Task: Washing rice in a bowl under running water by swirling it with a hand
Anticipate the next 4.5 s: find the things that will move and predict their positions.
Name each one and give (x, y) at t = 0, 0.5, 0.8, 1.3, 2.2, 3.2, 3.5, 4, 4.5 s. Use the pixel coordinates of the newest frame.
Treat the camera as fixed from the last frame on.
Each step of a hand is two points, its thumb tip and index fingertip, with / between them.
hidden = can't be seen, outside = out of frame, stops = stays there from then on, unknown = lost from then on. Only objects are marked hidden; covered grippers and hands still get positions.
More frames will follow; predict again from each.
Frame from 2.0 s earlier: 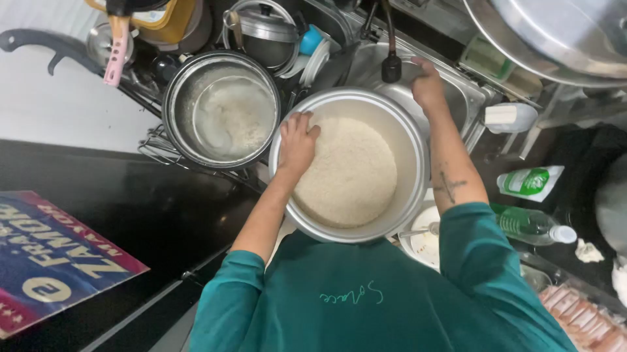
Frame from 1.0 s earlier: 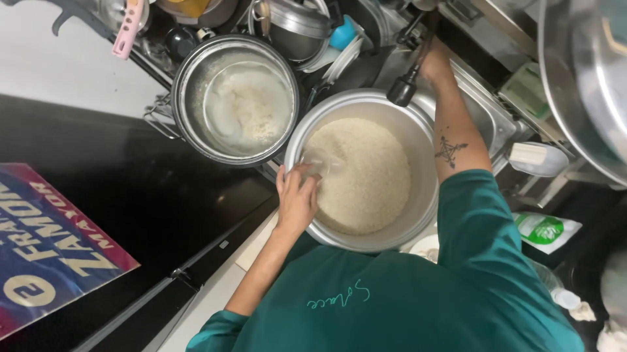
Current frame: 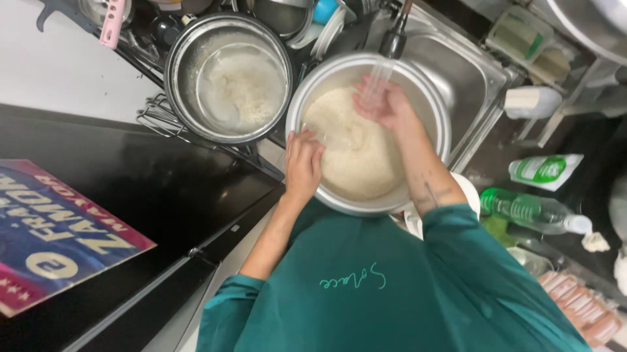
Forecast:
clear plastic measuring cup: (324, 132) (342, 158) (344, 148) (357, 144) (406, 136) (372, 129) (355, 74) hidden hidden
left hand: (323, 147)/(320, 150) (333, 134)/(322, 141) (333, 125)/(329, 123) (351, 124)/(330, 125) (355, 147)/(366, 117) (377, 147)/(359, 121) (365, 103)/(335, 69) unknown
right hand: (376, 84)/(363, 80) (375, 101)/(372, 101) (372, 115)/(373, 126) (366, 175)/(365, 167) (426, 148)/(425, 143) (387, 167)/(387, 157) (379, 151)/(394, 168) (378, 160)/(378, 148) (381, 161)/(379, 146)

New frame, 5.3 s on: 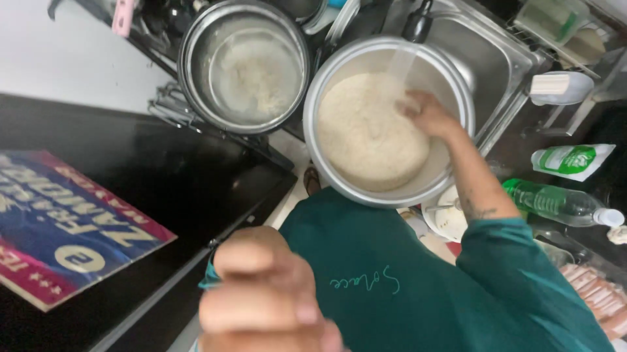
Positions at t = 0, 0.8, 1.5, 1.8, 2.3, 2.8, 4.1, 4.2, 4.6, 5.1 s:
left hand: outside/(318, 291) (340, 136)/(325, 113) (426, 36)/(406, 28) (427, 32)/(415, 28) (424, 33)/(398, 4) (330, 141)/(312, 112) (320, 138)/(307, 110) (318, 137)/(304, 110) stops
right hand: (405, 104)/(408, 92) (374, 90)/(368, 82) (400, 106)/(398, 99) (388, 136)/(385, 125) (393, 132)/(390, 123) (366, 74)/(366, 78) (323, 137)/(317, 117) (340, 115)/(331, 98) (390, 121)/(395, 117) (382, 62)/(383, 64)

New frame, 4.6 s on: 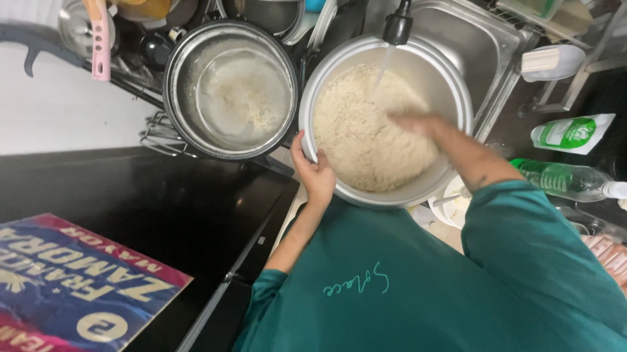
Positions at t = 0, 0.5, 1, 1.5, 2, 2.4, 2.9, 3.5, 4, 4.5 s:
right hand: (389, 121)/(392, 115) (372, 62)/(372, 64) (360, 189)/(357, 180) (352, 114)/(349, 100) (383, 129)/(404, 110) (373, 118)/(364, 123) (379, 81)/(396, 64) (356, 184)/(360, 179) (327, 116)/(348, 93) (370, 136)/(387, 128)

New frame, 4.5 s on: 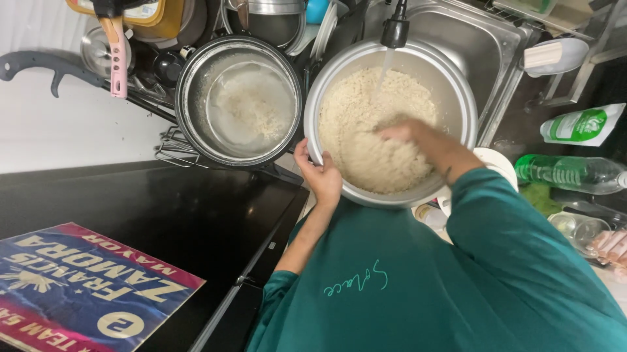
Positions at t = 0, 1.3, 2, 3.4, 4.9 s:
right hand: (374, 138)/(391, 130) (328, 156)/(338, 146) (364, 123)/(364, 113) (327, 138)/(322, 128) (338, 119)/(336, 100)

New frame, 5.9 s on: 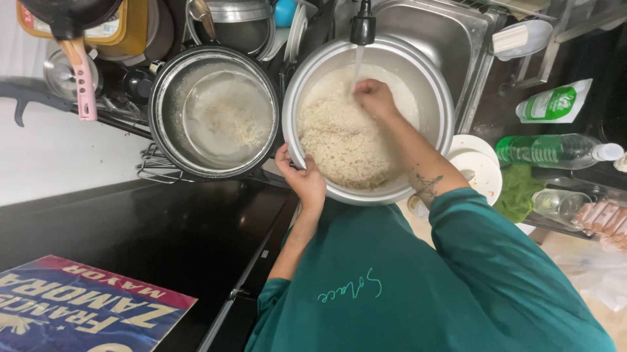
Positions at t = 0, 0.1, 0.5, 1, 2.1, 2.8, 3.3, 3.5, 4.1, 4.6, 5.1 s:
right hand: (355, 95)/(354, 89) (364, 90)/(367, 84) (380, 77)/(380, 69) (386, 70)/(382, 59) (444, 56)/(451, 54) (441, 67)/(434, 61) (365, 61)/(367, 68) (326, 76)/(334, 80) (361, 179)/(339, 173) (337, 119)/(344, 109) (355, 133)/(358, 137)

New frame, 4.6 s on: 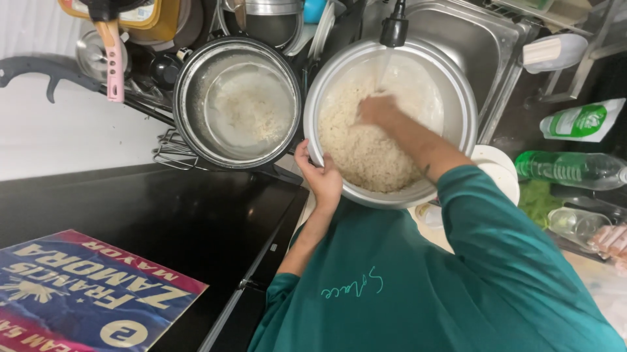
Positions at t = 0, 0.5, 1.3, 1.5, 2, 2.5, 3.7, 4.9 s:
right hand: (355, 120)/(362, 111) (371, 136)/(374, 139) (378, 117)/(372, 99) (361, 82)/(359, 75) (343, 141)/(341, 136) (378, 145)/(391, 140) (379, 126)/(389, 124) (363, 80)/(366, 78)

